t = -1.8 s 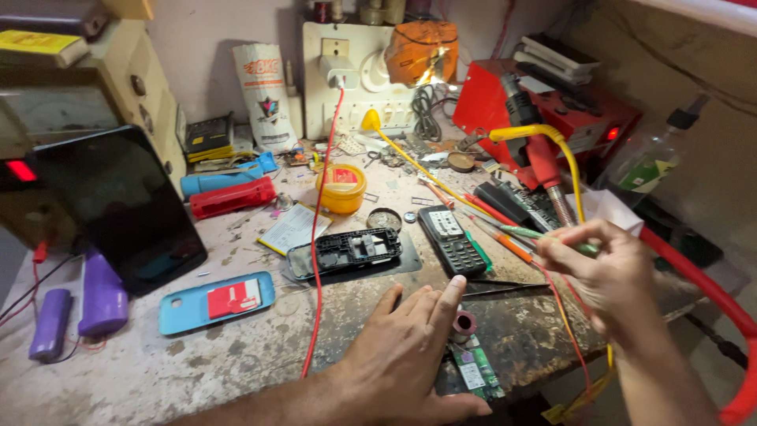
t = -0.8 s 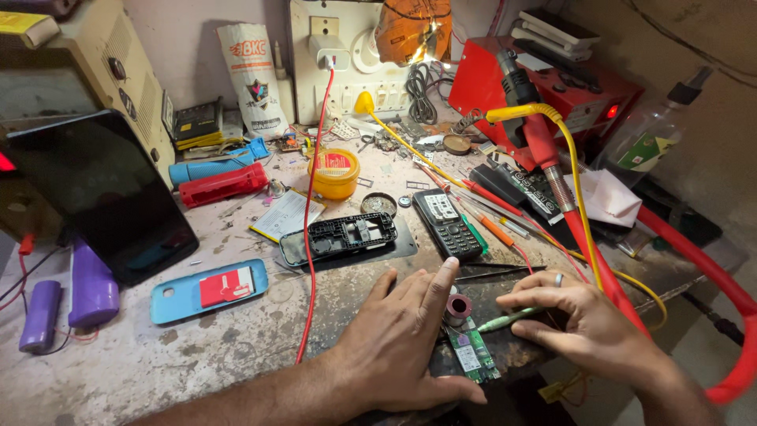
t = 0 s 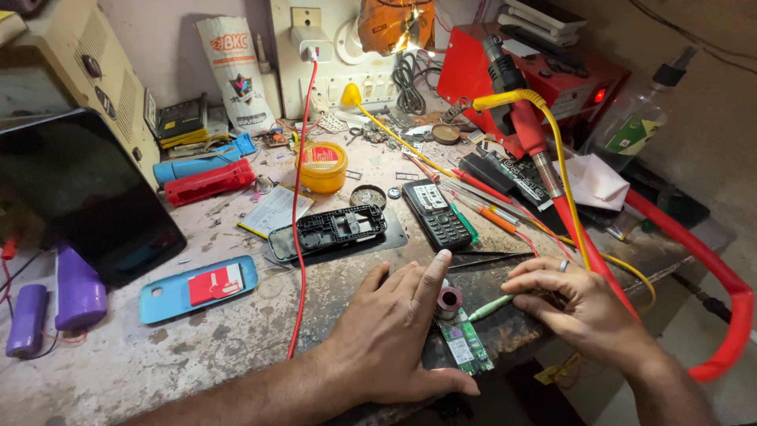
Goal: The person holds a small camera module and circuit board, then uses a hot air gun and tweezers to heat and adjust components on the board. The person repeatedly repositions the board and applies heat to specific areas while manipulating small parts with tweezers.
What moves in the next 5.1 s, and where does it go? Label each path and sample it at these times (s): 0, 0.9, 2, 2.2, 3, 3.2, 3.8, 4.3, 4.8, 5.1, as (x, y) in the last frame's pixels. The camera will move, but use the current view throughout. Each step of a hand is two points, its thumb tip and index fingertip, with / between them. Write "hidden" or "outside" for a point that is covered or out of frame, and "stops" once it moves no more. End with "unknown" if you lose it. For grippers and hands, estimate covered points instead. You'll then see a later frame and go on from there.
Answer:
red and black hot air gun: (513, 90) (513, 90) (513, 90) (513, 90) (507, 80) (563, 28) (734, 311) (637, 364) (569, 396) (555, 376)
black tweezers: (491, 258) (491, 258) (491, 258) (491, 258) (491, 258) (491, 258) (491, 258) (500, 230) (509, 200) (515, 181)
orange-handled soldering iron: (498, 220) (498, 220) (498, 220) (498, 220) (498, 220) (498, 220) (498, 220) (510, 216) (438, 199) (493, 177)
left hand: (476, 398)/(435, 249) (476, 403)/(435, 252) (478, 382)/(432, 247) (475, 364)/(428, 244) (450, 299)/(423, 239) (439, 277)/(432, 251) (491, 266)/(470, 251) (487, 230)/(465, 231) (431, 234)/(433, 229) (495, 191)/(491, 193)
right hand: (518, 307)/(505, 289) (514, 304)/(502, 280) (571, 220)/(572, 202) (589, 132)/(585, 119) (515, 126)/(538, 115) (553, 81)/(580, 74) (674, 323)/(699, 319) (598, 366)/(618, 344) (529, 374)/(556, 350) (517, 369)/(540, 343)

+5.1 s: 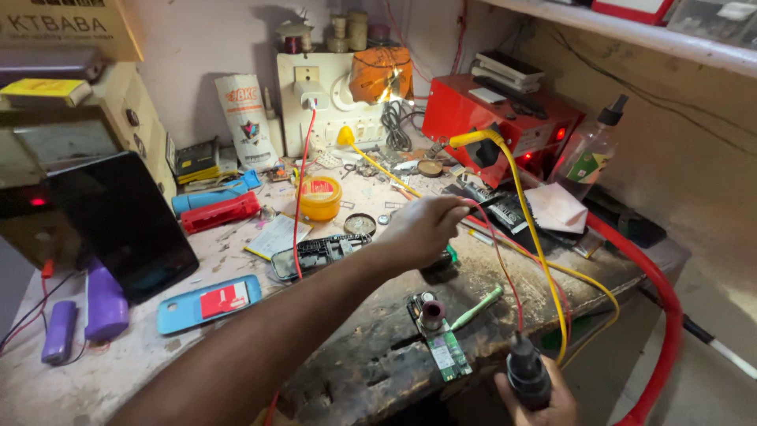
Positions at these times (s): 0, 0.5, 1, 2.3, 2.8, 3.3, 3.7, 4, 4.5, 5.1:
red and black hot air gun: (530, 381) (570, 360) (574, 306) (537, 324) stops
black tweezers: (479, 205) hidden hidden (331, 182) (348, 182) (365, 206) (353, 159) (349, 177) (354, 185) (349, 184)
orange-handled soldering iron: (461, 202) (471, 167) (469, 219) stops
left hand: (464, 214)/(463, 217) (525, 177)/(502, 202) (465, 244)/(436, 214) (346, 186)/(336, 184) (363, 202)/(340, 194) (367, 225)/(352, 202) (358, 181)/(363, 172) (366, 194)/(359, 186) (374, 200)/(364, 197) (363, 200)/(349, 193)
right hand: (501, 382)/(520, 356) (526, 355)/(541, 344) (552, 310)/(565, 306) (504, 327)/(528, 300) (503, 329)/(522, 308) (504, 328)/(522, 315) stops

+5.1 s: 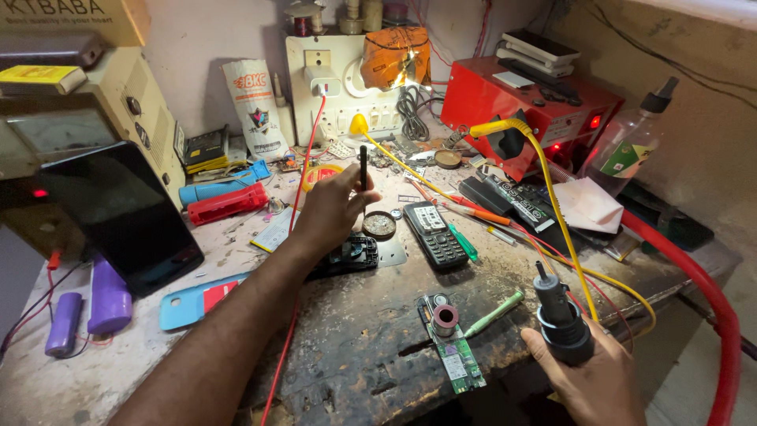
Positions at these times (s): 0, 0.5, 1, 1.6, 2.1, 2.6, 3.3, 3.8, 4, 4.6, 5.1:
red and black hot air gun: (567, 335) (567, 336) (567, 337) (567, 337) (567, 336) (568, 337) (568, 339) (568, 339) (567, 339) (577, 333) (539, 201)
black tweezers: (363, 178) (364, 180) (364, 180) (376, 182) (368, 179) (367, 179) (365, 181) (363, 180) (359, 178) (418, 192) (480, 207)
left hand: (378, 194)/(364, 186) (366, 199)/(368, 189) (372, 196)/(366, 184) (380, 199)/(372, 192) (380, 195)/(370, 190) (379, 195)/(368, 189) (379, 196)/(369, 190) (374, 194)/(365, 189) (366, 194)/(364, 186) (401, 191)/(396, 180) (459, 231)/(446, 215)
right hand: (527, 334)/(549, 322) (527, 334)/(549, 326) (527, 334)/(549, 327) (527, 335)/(551, 325) (526, 334)/(549, 326) (527, 333)/(549, 328) (527, 336)/(549, 329) (527, 334)/(548, 327) (527, 335)/(548, 327) (536, 331)/(554, 324) (501, 221)/(504, 215)

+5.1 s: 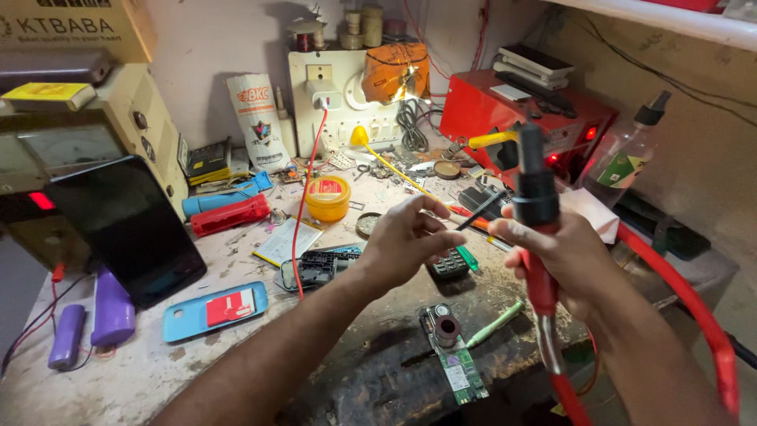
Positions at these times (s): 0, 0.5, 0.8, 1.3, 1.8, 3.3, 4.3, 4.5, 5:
red and black hot air gun: (537, 207) (516, 194) (558, 189) (573, 194) (668, 212) (656, 232) (621, 226) (616, 234) (649, 408)
black tweezers: (479, 213) (483, 210) (502, 233) (496, 241) (554, 239) (553, 248) (530, 250) (530, 259) (465, 280)
small round metal tin: (369, 224) (369, 224) (369, 224) (378, 218) (467, 255) (481, 283) (379, 229) stops
left hand: (458, 237)/(445, 221) (470, 250)/(446, 217) (397, 241)/(361, 211) (391, 230)/(368, 200) (466, 281)/(472, 216) (480, 306)/(478, 237) (458, 243)/(464, 226) (509, 295)/(520, 261) (480, 329)/(482, 315)
right hand: (499, 227)/(503, 221) (483, 219)/(493, 217) (517, 213)/(532, 206) (524, 214)/(536, 206) (584, 224)/(616, 218) (572, 235)/(589, 244) (547, 236)/(572, 239) (536, 248)/(559, 250) (582, 401)/(607, 380)

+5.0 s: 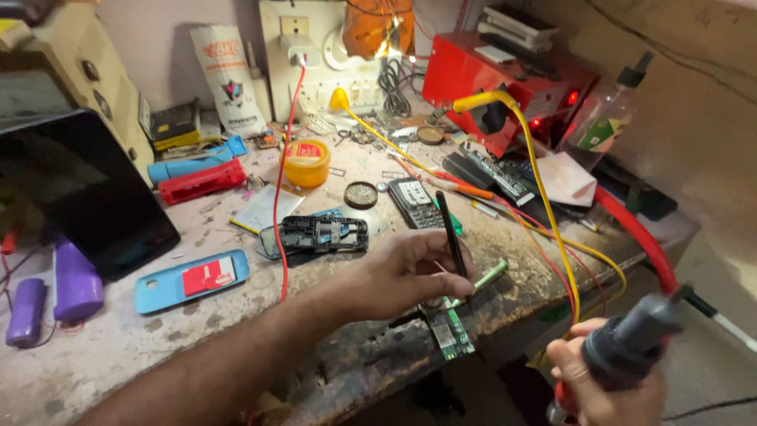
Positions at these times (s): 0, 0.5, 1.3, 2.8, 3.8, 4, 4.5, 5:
red and black hot air gun: (617, 355) (489, 409) (463, 391) stops
black tweezers: (453, 240) (451, 266) (453, 268) (455, 283) (409, 339) (408, 340) (407, 340) (407, 347)
green phone circuit board: (447, 329) (447, 329) (447, 329) (447, 329) (453, 315) stops
left hand: (467, 287)/(469, 274) (465, 310)/(467, 295) (465, 317)/(466, 300) (469, 327)/(468, 313) (442, 351)/(433, 340) stops
right hand: (557, 352)/(580, 333) (460, 409)/(474, 385) (431, 393)/(433, 382) stops

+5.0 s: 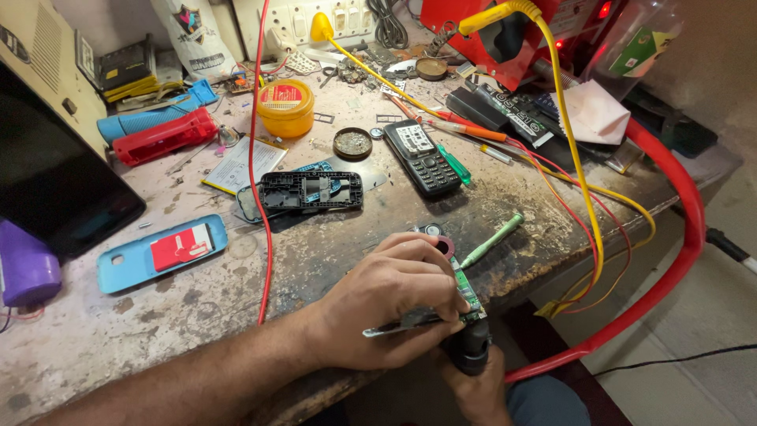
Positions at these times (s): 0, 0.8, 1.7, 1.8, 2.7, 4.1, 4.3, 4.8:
black tweezers: (408, 325) (406, 343) (399, 367) (399, 368) (400, 360) (412, 308) (415, 300) (420, 296)
left hand: (448, 331)/(441, 323) (444, 342)/(446, 330) (435, 360)/(448, 347) (435, 360)/(447, 348) (436, 349)/(449, 339) (450, 324)/(445, 309) (451, 322)/(444, 302) (452, 320)/(445, 302)

